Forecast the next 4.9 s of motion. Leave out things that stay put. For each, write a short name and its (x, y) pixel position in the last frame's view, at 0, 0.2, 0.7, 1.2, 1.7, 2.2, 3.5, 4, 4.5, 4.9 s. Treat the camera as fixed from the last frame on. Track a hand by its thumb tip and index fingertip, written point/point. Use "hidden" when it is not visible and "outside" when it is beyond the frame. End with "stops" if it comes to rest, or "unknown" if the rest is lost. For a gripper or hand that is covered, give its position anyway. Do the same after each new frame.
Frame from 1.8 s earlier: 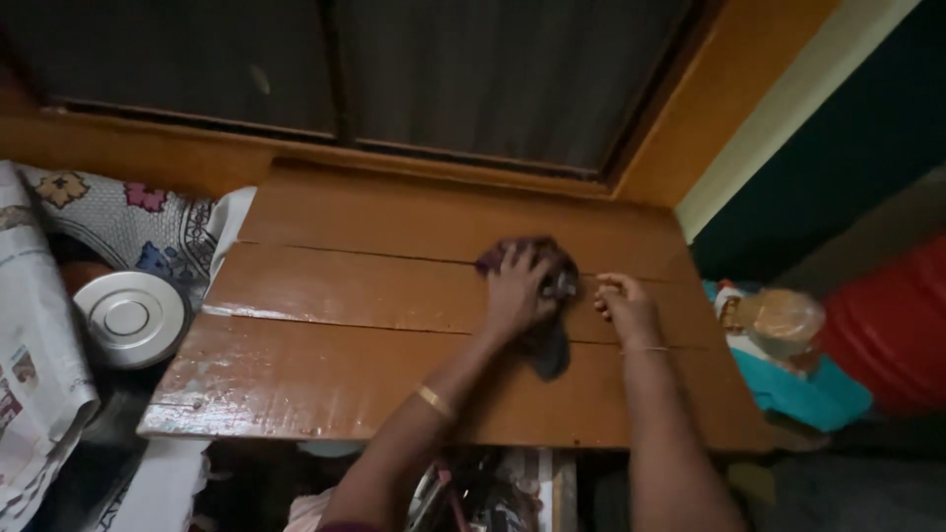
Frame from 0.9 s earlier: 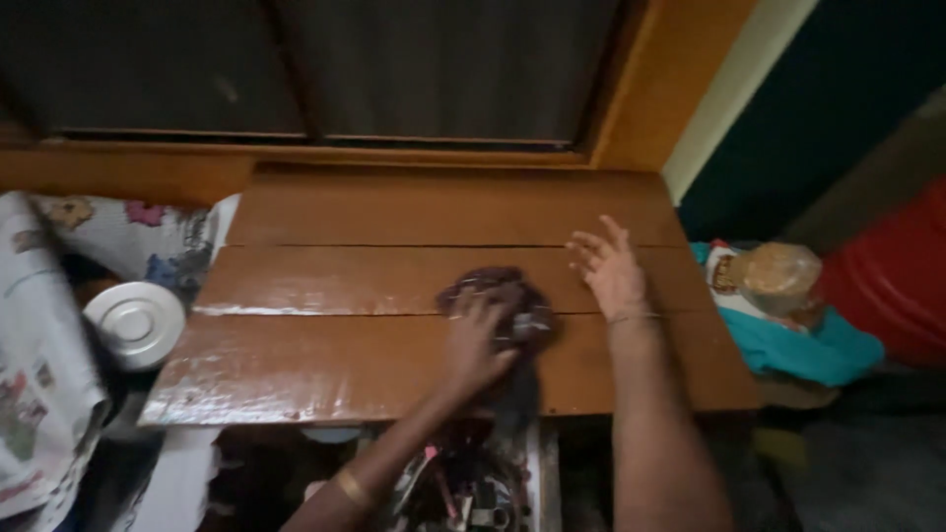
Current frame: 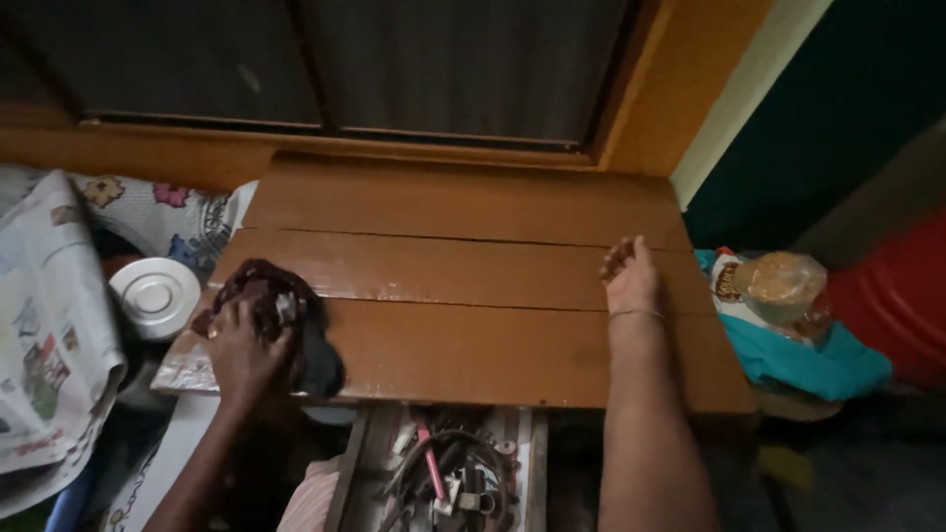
dark maroon patterned cloth: (273, 310) (348, 328) (534, 240) (317, 277) (482, 274) (534, 261) (672, 234) (488, 286) (509, 297) (595, 297)
dark rubber belt ring: (448, 480) (448, 480) (448, 480) (448, 480) (448, 480) (448, 480) (448, 480) (448, 480) (448, 480) (463, 469)
left hand: (295, 331)/(258, 299) (360, 358)/(340, 311) (540, 260)/(530, 221) (337, 289)/(306, 258) (495, 305)/(476, 264) (500, 300)/(504, 272) (369, 234)/(376, 233) (402, 266)/(409, 266) (378, 348)/(380, 341) outside/(479, 521)
right hand: (641, 237)/(627, 243) (609, 230)/(604, 264) (587, 265)/(574, 244) (570, 254)/(568, 245) (514, 280)/(510, 240) (529, 279)/(543, 249) (667, 252)/(682, 231) (480, 327)/(488, 296) (512, 338)/(518, 312) (585, 330)/(599, 307)

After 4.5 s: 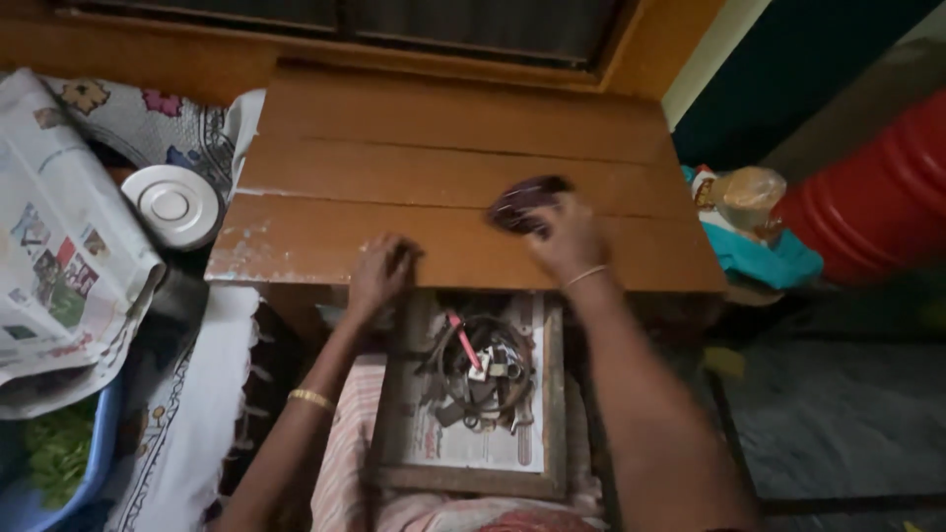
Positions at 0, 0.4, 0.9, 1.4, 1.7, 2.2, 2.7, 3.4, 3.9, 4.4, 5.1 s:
dark maroon patterned cloth: (529, 204) (600, 206) (598, 209) (600, 208) (596, 205) (593, 201) (595, 197) (597, 200) (562, 230) (620, 221) (619, 203)
dark rubber belt ring: (483, 362) (479, 362) (503, 331) (491, 206) (491, 201) (505, 195) stops
left hand: (408, 253)/(409, 247) (489, 416)/(496, 400) (487, 349)/(487, 349) (438, 185)/(456, 189) (452, 195)/(444, 177) (467, 339)/(463, 320) (474, 340)/(453, 311) (485, 432)/(458, 358) (475, 443)/(476, 385) (481, 351)/(445, 314) (462, 365)/(441, 317)
right hand: (532, 240)/(537, 217) (591, 236)/(603, 216) (592, 238)/(602, 218) (600, 237)/(607, 218) (597, 235)/(606, 216) (593, 232)/(601, 214) (593, 230)/(603, 211) (593, 232)/(603, 213) (568, 261)/(573, 244) (624, 251)/(630, 232) (621, 234)/(630, 215)

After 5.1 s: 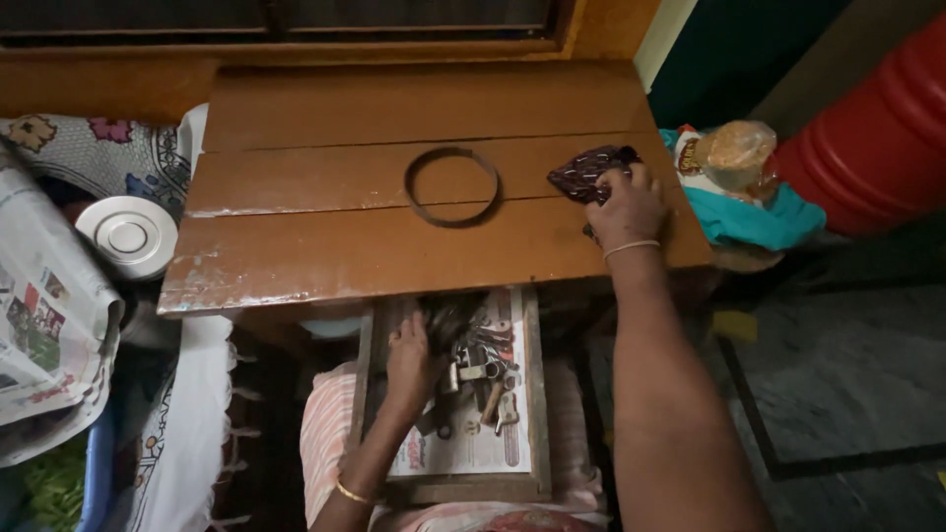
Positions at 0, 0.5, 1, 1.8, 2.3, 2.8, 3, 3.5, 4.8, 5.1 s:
dark maroon patterned cloth: (591, 173) (588, 177) (565, 197) (546, 195) (552, 188) (552, 192) (555, 191) (551, 188) (564, 187) (560, 186)
bunch of metal rods, file and pink brush: (442, 325) (444, 351) (448, 327) (448, 266) (463, 152) (450, 156) (438, 183) stops
bunch of thin metal tools with white piece: (451, 380) (451, 380) (451, 380) (451, 380) (451, 380) (451, 380) (451, 380) (433, 352) (449, 325) (450, 270)
left hand: (445, 359)/(418, 313) (433, 385)/(421, 330) (449, 360)/(451, 341) (470, 297)/(457, 265) (469, 190)/(443, 144) (470, 199)/(443, 164) (456, 303)/(450, 281) (472, 373)/(420, 324) (452, 346)/(427, 314) (448, 290)/(435, 262)
right hand: (597, 207)/(604, 185) (591, 210)/(600, 189) (575, 233)/(580, 209) (557, 213)/(562, 186) (564, 211)/(567, 186) (566, 213)/(569, 188) (564, 212)/(569, 188) (564, 210)/(570, 186) (571, 208)/(583, 184) (570, 209)/(579, 184)

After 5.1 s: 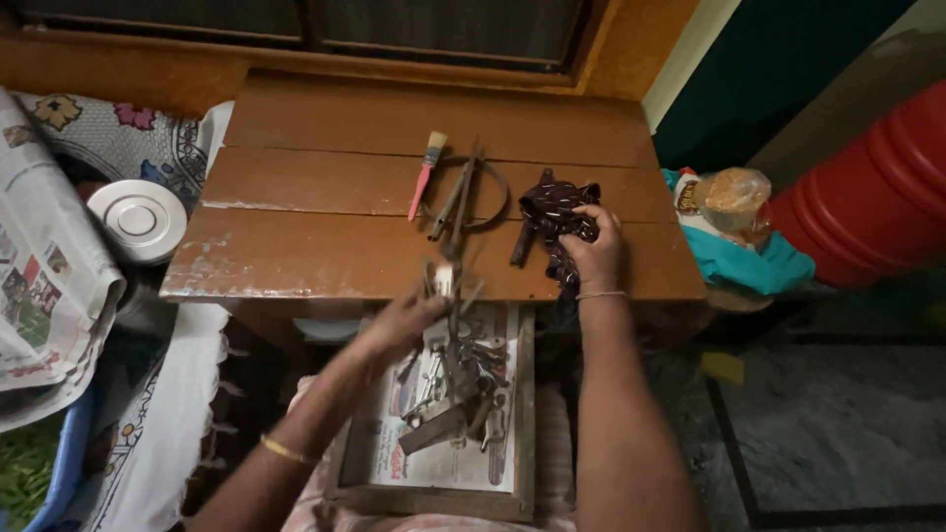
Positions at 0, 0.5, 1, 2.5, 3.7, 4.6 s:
bunch of thin metal tools with white piece: (445, 284) (458, 193) (441, 165) stops
bunch of flat metal bars: (435, 430) (435, 430) (435, 430) (444, 252) (414, 220) (414, 220)
left hand: (441, 302)/(431, 275) (478, 169)/(454, 148) (480, 236)/(484, 223) (437, 269)/(431, 253) (475, 404)/(477, 396) (456, 391)/(445, 385)

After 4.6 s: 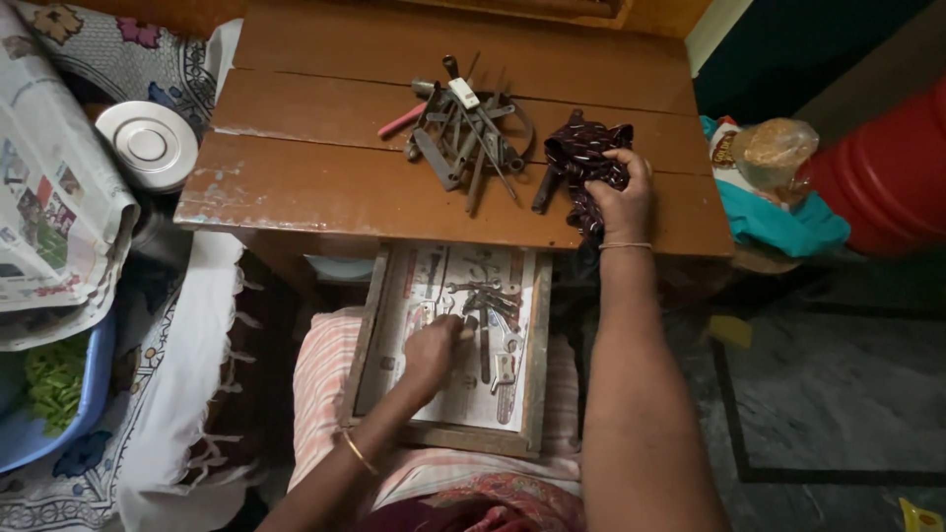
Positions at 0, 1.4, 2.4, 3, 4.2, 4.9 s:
silver bracket and wooden-handled tool bunch: (466, 334) (528, 141) (510, 135) stops
silver open-ended spanner: (448, 330) (448, 330) (448, 330) hidden (439, 325) (486, 312)
left hand: (468, 336)/(458, 330) (526, 164)/(509, 148) (501, 355)/(523, 337) (450, 346)/(470, 321) (469, 348)/(467, 313) (475, 333)/(467, 324)

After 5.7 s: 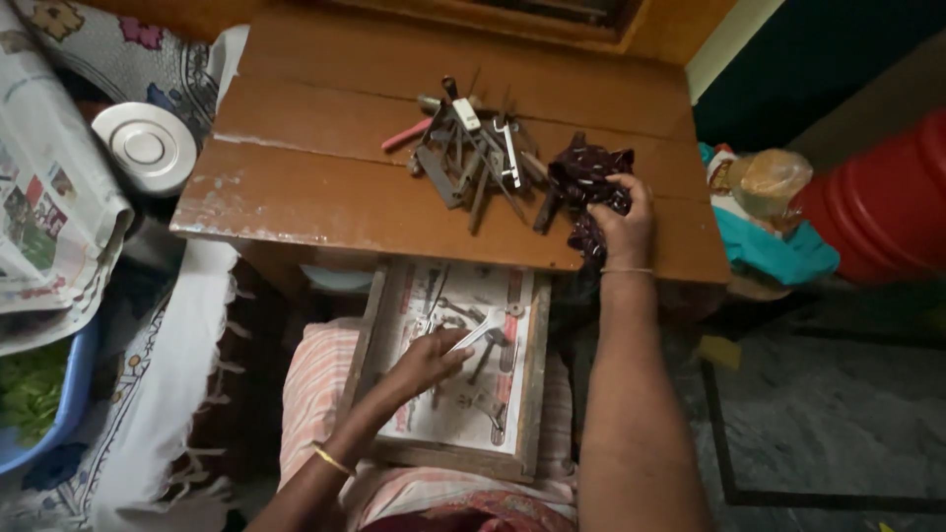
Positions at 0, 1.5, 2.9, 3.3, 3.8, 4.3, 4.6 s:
dark maroon patterned cloth: (591, 180) (493, 89) (550, 78) (493, 127) (567, 75) (551, 79) (611, 59)
silver open-ended spanner: (476, 334) (478, 54) (502, 97) (467, 80) (489, 107) (494, 120) (508, 231)
left hand: (469, 350)/(473, 330) (471, 78)/(472, 49) (500, 115)/(504, 97) (469, 82)/(476, 78) (492, 98)/(495, 87) (502, 108)/(509, 93) (498, 251)/(499, 236)
right hand: (592, 208)/(610, 183) (525, 124)/(510, 92) (545, 88)/(568, 43) (507, 148)/(501, 110) (571, 72)/(595, 35) (566, 80)/(565, 47) (616, 58)/(617, 39)

